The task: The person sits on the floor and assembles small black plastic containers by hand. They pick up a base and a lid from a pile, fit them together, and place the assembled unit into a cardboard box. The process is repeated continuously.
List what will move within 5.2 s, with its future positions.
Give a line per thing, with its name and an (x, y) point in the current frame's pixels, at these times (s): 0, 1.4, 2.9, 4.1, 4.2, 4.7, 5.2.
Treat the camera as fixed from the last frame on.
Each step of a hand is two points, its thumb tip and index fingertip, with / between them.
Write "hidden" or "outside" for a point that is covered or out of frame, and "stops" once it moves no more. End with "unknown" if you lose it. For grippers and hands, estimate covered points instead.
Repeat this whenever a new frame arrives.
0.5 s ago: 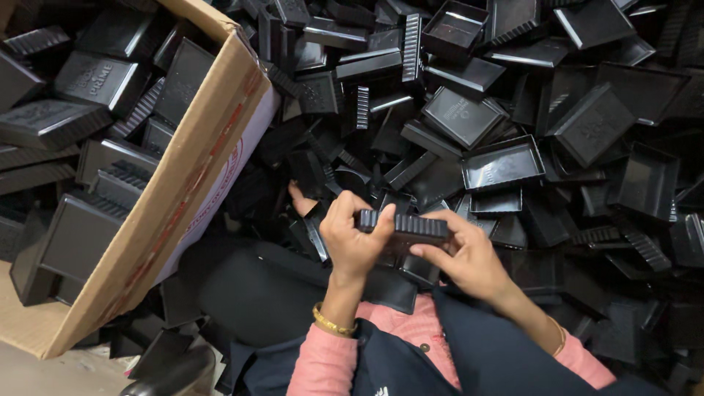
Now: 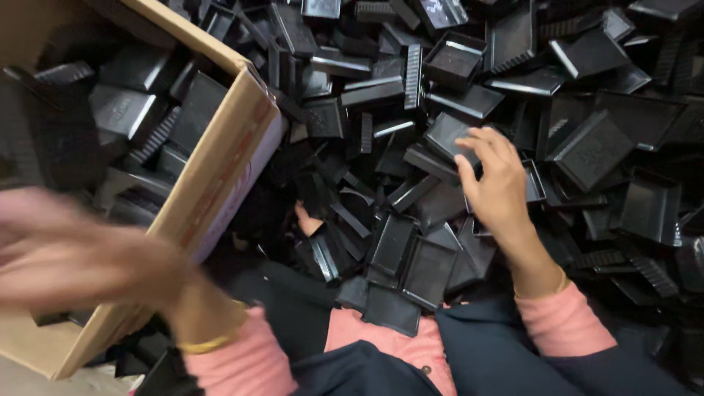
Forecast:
black ribbed plastic container: (53, 130) (103, 75) stops
black embossed plastic lid: (452, 135) (396, 220) (147, 147) stops
black plastic container lid: hidden hidden (516, 180) (415, 226) (416, 226) (405, 246) hidden
black plastic container base: hidden hidden (349, 163) (404, 231) (406, 231) (403, 251) hidden
left hand: (112, 168)/(93, 180) (369, 211)/(381, 184) (347, 189)/(338, 159) (374, 202)/(406, 183) (376, 202)/(406, 183) (355, 211)/(372, 224) (267, 183)/(267, 181)
right hand: (454, 162)/(459, 141) (403, 262)/(415, 215) (526, 213)/(537, 172) (424, 272)/(438, 229) (426, 273)/(438, 229) (415, 271)/(428, 246) (442, 178)/(451, 155)

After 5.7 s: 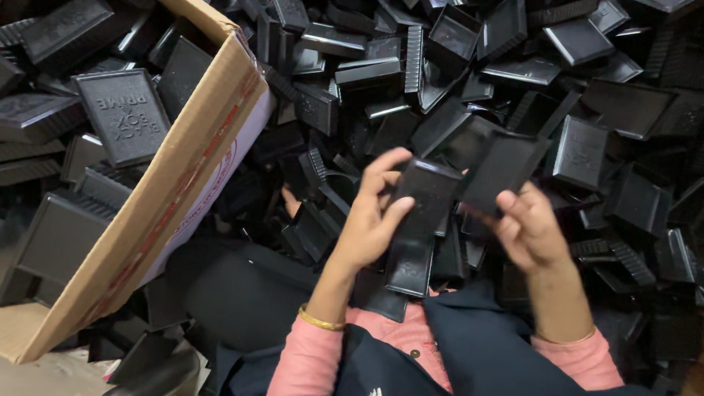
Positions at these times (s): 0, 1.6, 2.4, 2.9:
black plastic container lid: (502, 172) hidden outside outside
black plastic container half: hidden (433, 177) (452, 187) (398, 257)
right hand: (492, 205)/(482, 181) (377, 217)/(380, 179) (453, 194)/(455, 174) (410, 244)/(413, 215)

